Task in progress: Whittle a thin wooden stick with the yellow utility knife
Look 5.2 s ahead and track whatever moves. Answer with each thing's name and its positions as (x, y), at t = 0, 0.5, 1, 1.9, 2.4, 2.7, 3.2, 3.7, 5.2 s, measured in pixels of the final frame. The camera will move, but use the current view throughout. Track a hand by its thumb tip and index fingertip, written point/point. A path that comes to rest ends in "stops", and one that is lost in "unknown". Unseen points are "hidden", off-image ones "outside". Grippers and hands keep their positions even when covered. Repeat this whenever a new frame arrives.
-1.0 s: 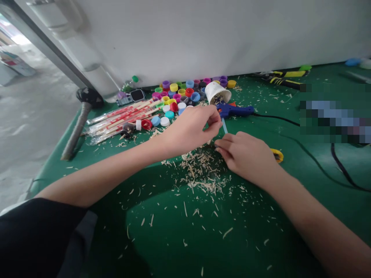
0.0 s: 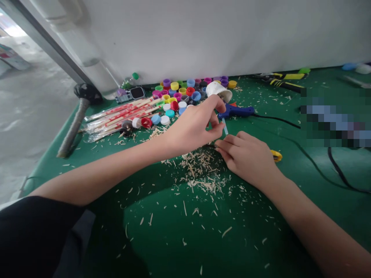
yellow utility knife: (246, 151) (245, 150) (243, 146) (240, 144) (240, 143) (242, 144) (241, 145) (245, 145) (244, 148)
left hand: (219, 125)/(224, 115) (220, 126)/(225, 117) (222, 123)/(224, 115) (223, 125)/(217, 129) (221, 124)/(215, 129) (222, 123)/(216, 129) (222, 125)/(218, 131) stops
right hand: (220, 148)/(219, 147) (221, 145)/(220, 146) (232, 142)/(225, 138) (228, 141)/(223, 140) (226, 139)/(222, 139) (229, 139)/(225, 138) (227, 140)/(220, 140) (227, 142)/(224, 140) (226, 145)/(224, 145)

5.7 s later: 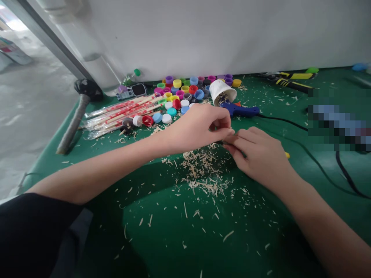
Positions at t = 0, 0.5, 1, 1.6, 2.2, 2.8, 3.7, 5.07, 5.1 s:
left hand: (228, 130)/(225, 135) (226, 127)/(223, 132) (226, 124)/(219, 129) (226, 125)/(223, 129) (227, 122)/(221, 129) (227, 122)/(220, 127) (228, 124)/(222, 131) stops

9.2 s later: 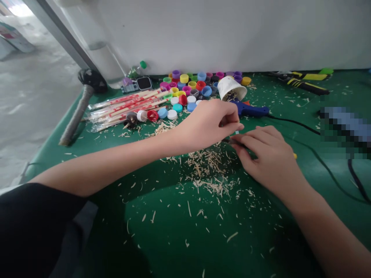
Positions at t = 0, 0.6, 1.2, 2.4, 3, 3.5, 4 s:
left hand: (237, 124)/(231, 132) (235, 124)/(233, 133) (236, 121)/(232, 132) (230, 121)/(239, 127) (234, 122)/(242, 127) (236, 126)/(245, 130) (233, 122)/(243, 125)
right hand: (237, 145)/(231, 143) (235, 143)/(229, 143) (235, 147)/(226, 145) (231, 148)/(226, 146) (243, 145)/(238, 140) (246, 148)/(239, 142) (243, 151)/(244, 146)

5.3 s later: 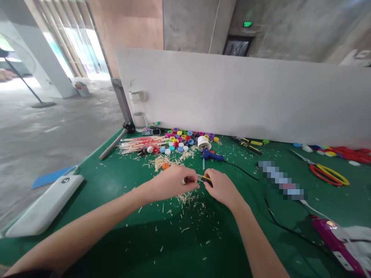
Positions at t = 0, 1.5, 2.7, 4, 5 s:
yellow utility knife: (206, 180) (220, 210) (213, 213) (210, 205) (209, 206)
thin wooden stick: (190, 181) (194, 204) (201, 204) (202, 201) (202, 201)
left hand: (199, 186)/(194, 189) (202, 197)/(200, 194) (206, 197)/(206, 192) (204, 198)/(208, 193) (204, 196)/(208, 190)
right hand: (208, 181)/(207, 180) (219, 213)/(215, 210) (213, 215)/(211, 212) (210, 211)/(209, 207) (209, 209)/(208, 206)

